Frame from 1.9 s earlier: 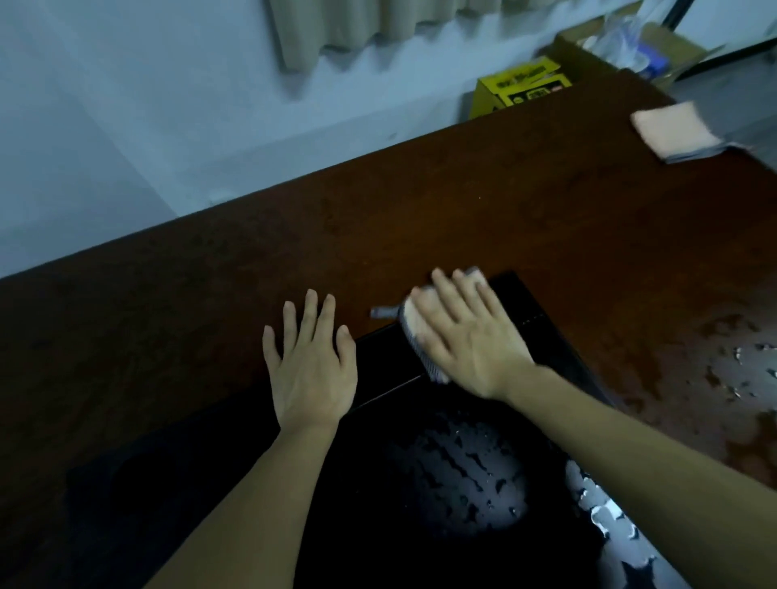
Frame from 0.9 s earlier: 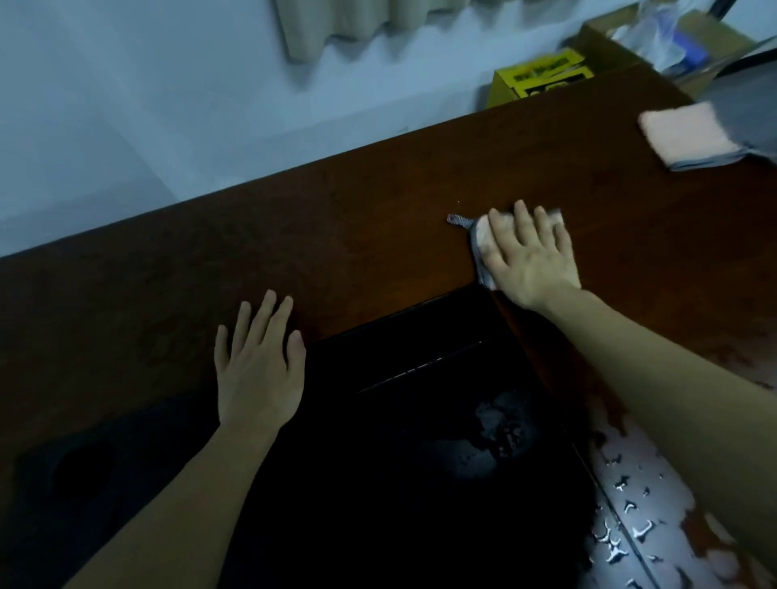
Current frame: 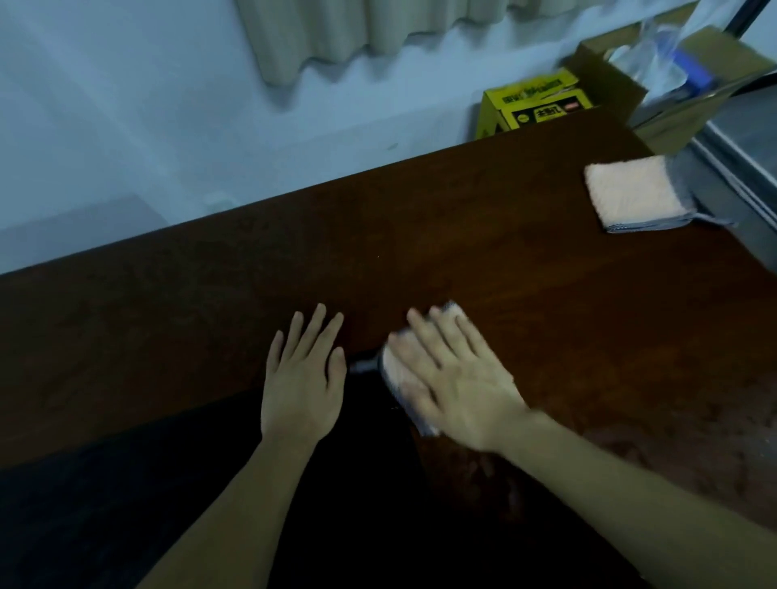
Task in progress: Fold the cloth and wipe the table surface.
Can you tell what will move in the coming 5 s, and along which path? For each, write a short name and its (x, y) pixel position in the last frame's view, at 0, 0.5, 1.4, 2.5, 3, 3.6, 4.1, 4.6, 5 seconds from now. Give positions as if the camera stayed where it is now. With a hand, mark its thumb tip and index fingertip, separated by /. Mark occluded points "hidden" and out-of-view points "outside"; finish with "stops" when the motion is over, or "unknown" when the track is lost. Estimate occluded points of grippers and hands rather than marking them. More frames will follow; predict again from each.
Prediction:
pink cloth with grey trim: (435, 367) (436, 268) (442, 404) (472, 298) (493, 307) (505, 361) (531, 353) (522, 227) (551, 294)
left hand: (337, 345)/(338, 313) (336, 344)/(338, 312) (336, 345)/(337, 311) (345, 346)/(334, 308) (342, 345)/(332, 309) (368, 334)/(360, 303) (434, 310)/(425, 277) stops
right hand: (411, 381)/(400, 333) (406, 268)/(407, 232) (415, 422)/(409, 369) (439, 287)/(456, 252) (468, 306)/(467, 264) (487, 378)/(470, 325) (511, 368)/(494, 323) (493, 228)/(490, 197) (537, 313)/(510, 277)

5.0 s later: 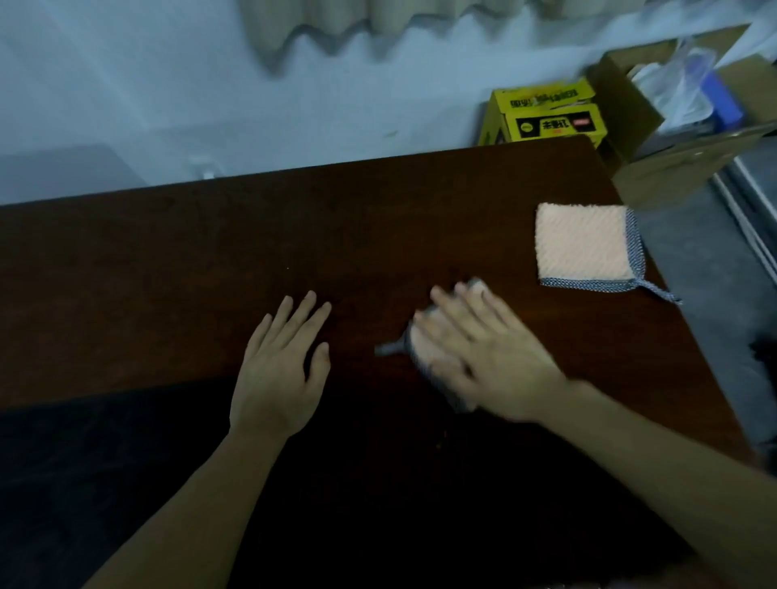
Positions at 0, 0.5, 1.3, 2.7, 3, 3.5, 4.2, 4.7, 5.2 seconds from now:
pink cloth with grey trim: (459, 344) (455, 386) (484, 434) (604, 326) (613, 345) (613, 340) (555, 417) (595, 348) (633, 377)
left hand: (322, 341)/(324, 303) (326, 342)/(326, 304) (329, 348)/(330, 305) (484, 310)/(478, 270) (484, 311)/(478, 273) (485, 312)/(479, 275) (479, 312)/(476, 275) (478, 310)/(474, 274) (405, 358)/(409, 318)
right hand: (438, 362)/(423, 315) (429, 401)/(422, 345) (456, 446)/(453, 381) (574, 319)/(577, 273) (589, 348)/(582, 294) (582, 330)/(585, 286) (528, 430)/(524, 370) (565, 341)/(569, 294) (598, 360)/(611, 315)

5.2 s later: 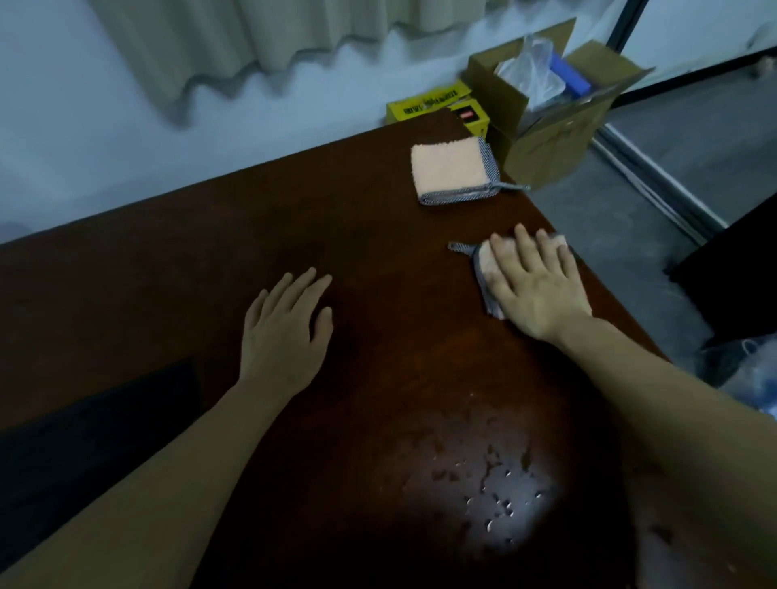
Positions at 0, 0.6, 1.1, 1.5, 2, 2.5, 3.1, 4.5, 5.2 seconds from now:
pink cloth with grey trim: (526, 277) (481, 357) (354, 407) (354, 324) (376, 294) (299, 411) (199, 471) (155, 503) outside
left hand: (325, 306)/(325, 275) (205, 393)/(209, 349) (201, 391)/(206, 347) (199, 392)/(208, 346) (187, 389)/(184, 345) (87, 451)/(84, 396) (15, 487)/(23, 432) (7, 485)/(24, 436) outside
right hand: (493, 269)/(497, 233) (445, 349)/(455, 301) (329, 424)/(323, 364) (322, 330)/(325, 286) (338, 295)/(344, 255) (271, 429)/(260, 369) (178, 488)/(156, 431) (104, 545)/(113, 460) outside/(10, 555)

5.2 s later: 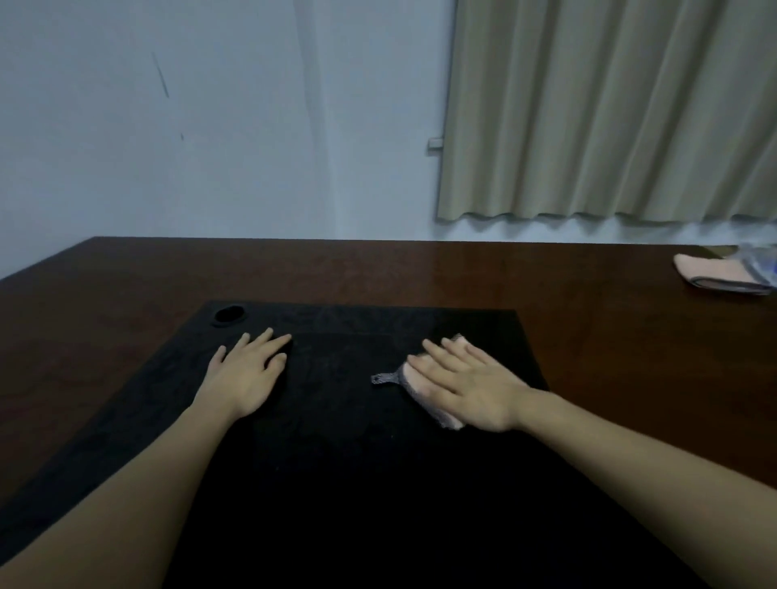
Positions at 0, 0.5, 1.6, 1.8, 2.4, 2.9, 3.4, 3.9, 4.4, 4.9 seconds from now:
pink cloth with grey trim: (441, 380) (410, 358) (499, 336) (497, 336) (450, 359) (391, 379) (385, 330) (394, 335) (375, 333) (301, 377)
left hand: (283, 351)/(290, 333) (284, 349)/(290, 330) (282, 353)/(288, 332) (282, 353)/(288, 332) (284, 351)/(291, 330) (283, 351)/(290, 330) (281, 348)/(284, 328) (198, 359)/(207, 336) (183, 365)/(198, 347) (182, 362)/(197, 346)
right hand: (421, 382)/(411, 352) (393, 356)/(390, 328) (478, 333)/(474, 308) (475, 331)/(473, 308) (426, 358)/(423, 330) (372, 380)/(364, 349) (361, 327)/(364, 305) (367, 331)/(373, 310) (346, 327)/(355, 308) (281, 383)/(272, 354)

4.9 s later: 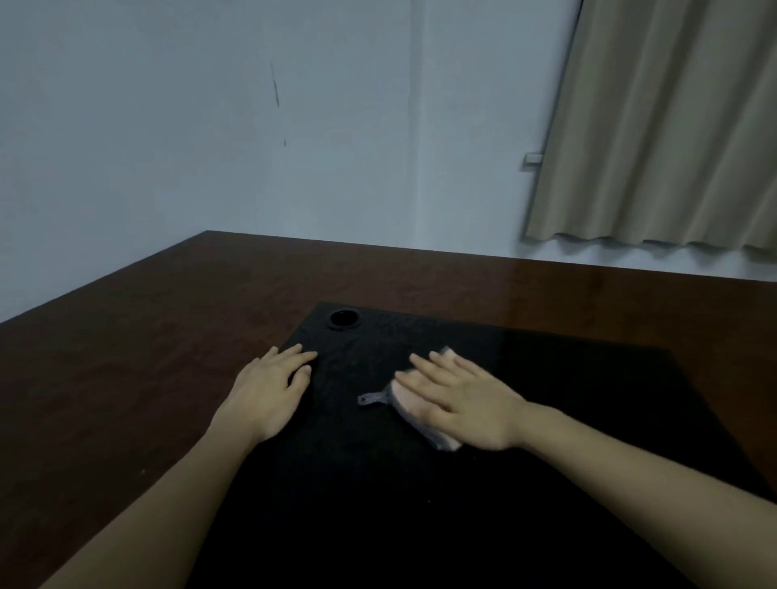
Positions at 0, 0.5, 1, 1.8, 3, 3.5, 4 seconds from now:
pink cloth with grey trim: (431, 397) (406, 363) (439, 340) (405, 368) (283, 345) (266, 385) (231, 333)
left hand: (306, 363)/(316, 348) (309, 362)/(317, 347) (308, 360)/(317, 346) (445, 375)/(446, 344) (318, 344)/(306, 316) (301, 390)/(299, 346) (265, 328)/(254, 305)
right hand: (413, 401)/(397, 366) (385, 359)/(382, 333) (414, 333)/(417, 313) (469, 357)/(462, 328) (385, 347)/(380, 320) (319, 359)/(307, 333) (302, 333)/(293, 315)

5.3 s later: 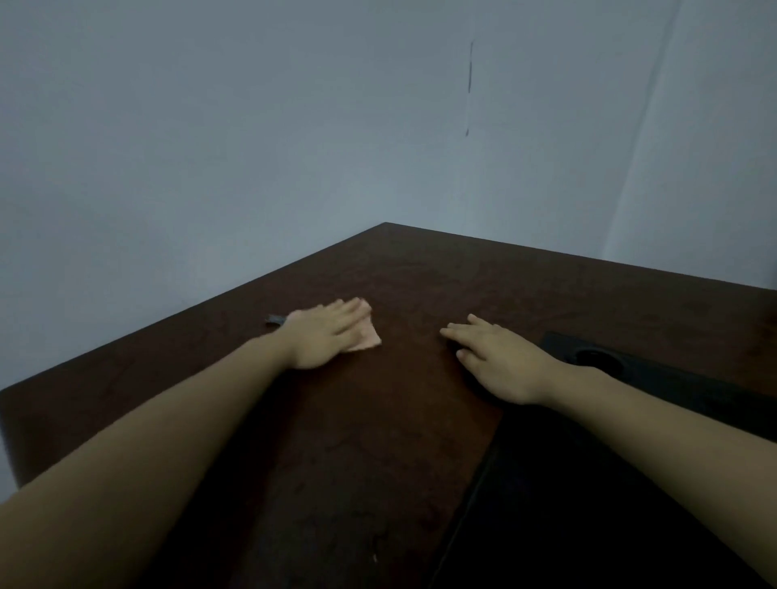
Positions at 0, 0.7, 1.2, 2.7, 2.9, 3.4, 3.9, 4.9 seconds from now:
pink cloth with grey trim: (333, 328) (316, 332) (282, 297) (227, 316) (233, 324) (168, 364) (173, 345) (93, 391)
left hand: (363, 327)/(368, 303) (345, 332)/(351, 308) (310, 291)/(303, 277) (257, 312)/(257, 293) (263, 320)/(265, 299) (213, 352)/(221, 326) (211, 336)/(214, 313) (140, 380)/(142, 350)
right hand: (457, 348)/(439, 324) (413, 346)/(397, 326) (414, 345)/(398, 324) (413, 343)/(398, 326) (415, 345)/(399, 329) (345, 378)/(348, 341) (348, 378)/(352, 345) (348, 378)/(352, 346)

